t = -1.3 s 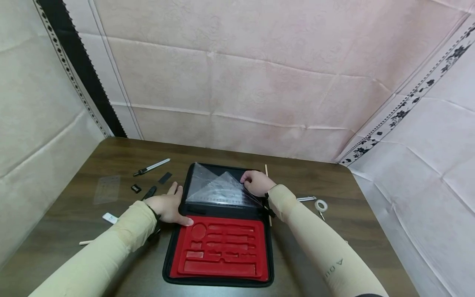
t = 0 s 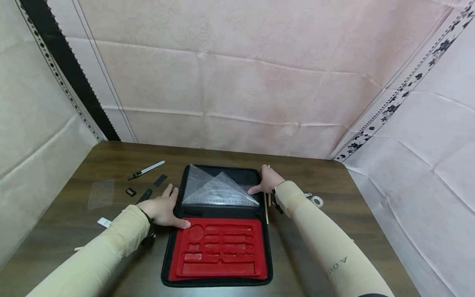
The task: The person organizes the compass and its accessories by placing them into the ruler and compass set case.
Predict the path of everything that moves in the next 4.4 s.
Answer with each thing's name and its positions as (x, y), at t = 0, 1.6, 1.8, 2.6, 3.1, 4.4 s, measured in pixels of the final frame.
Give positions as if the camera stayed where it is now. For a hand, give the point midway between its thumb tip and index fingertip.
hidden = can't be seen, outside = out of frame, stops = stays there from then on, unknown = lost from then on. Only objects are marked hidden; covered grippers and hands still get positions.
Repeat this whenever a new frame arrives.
small flat dark lead case: (160, 180) hidden hidden hidden (239, 179) (240, 187)

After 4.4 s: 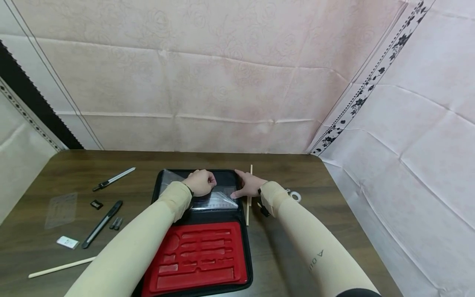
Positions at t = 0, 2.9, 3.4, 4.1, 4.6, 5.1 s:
thin metal erasing shield: (61, 210) hidden hidden (100, 177) (181, 175) (194, 168)

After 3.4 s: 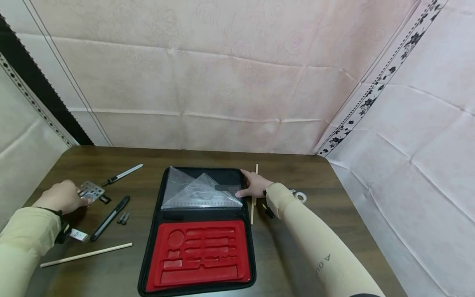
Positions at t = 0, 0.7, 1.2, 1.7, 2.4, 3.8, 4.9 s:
thin metal erasing shield: hidden (109, 173) (187, 173) (200, 166) (202, 166) (206, 167) (205, 169)

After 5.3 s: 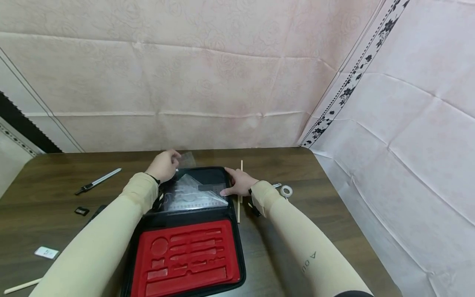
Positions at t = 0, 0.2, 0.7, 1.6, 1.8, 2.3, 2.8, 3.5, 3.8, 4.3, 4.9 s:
thin metal erasing shield: (185, 162) (193, 162) (209, 175) (209, 179) (209, 182) (210, 189) hidden hidden hidden hidden hidden
small black pencil sharpener: (82, 210) (82, 210) (82, 210) (82, 210) (82, 210) (82, 210) (82, 210) (80, 209) (79, 209) (111, 232) (151, 262)
left hand: (178, 160) (187, 158) (203, 168) (202, 176) (203, 179) (204, 186) (189, 182) (87, 207) (82, 212) (118, 218) (151, 265)

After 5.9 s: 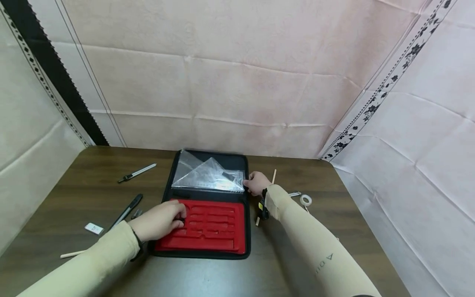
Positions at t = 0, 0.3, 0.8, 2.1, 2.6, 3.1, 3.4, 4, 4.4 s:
left hand: (182, 225) (188, 219) (188, 217) (184, 217) (180, 215) (146, 198) (135, 205) (142, 213) (152, 208)
right hand: (244, 185) (244, 177) stops

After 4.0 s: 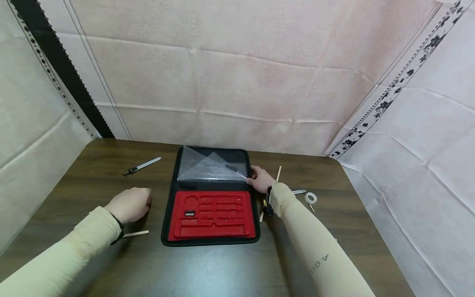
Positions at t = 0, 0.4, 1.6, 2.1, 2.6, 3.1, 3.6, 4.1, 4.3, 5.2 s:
left hand: (145, 206) (155, 202) (205, 219) (206, 218) (205, 213) (202, 212) (150, 200) (141, 201) (138, 200) (137, 202)

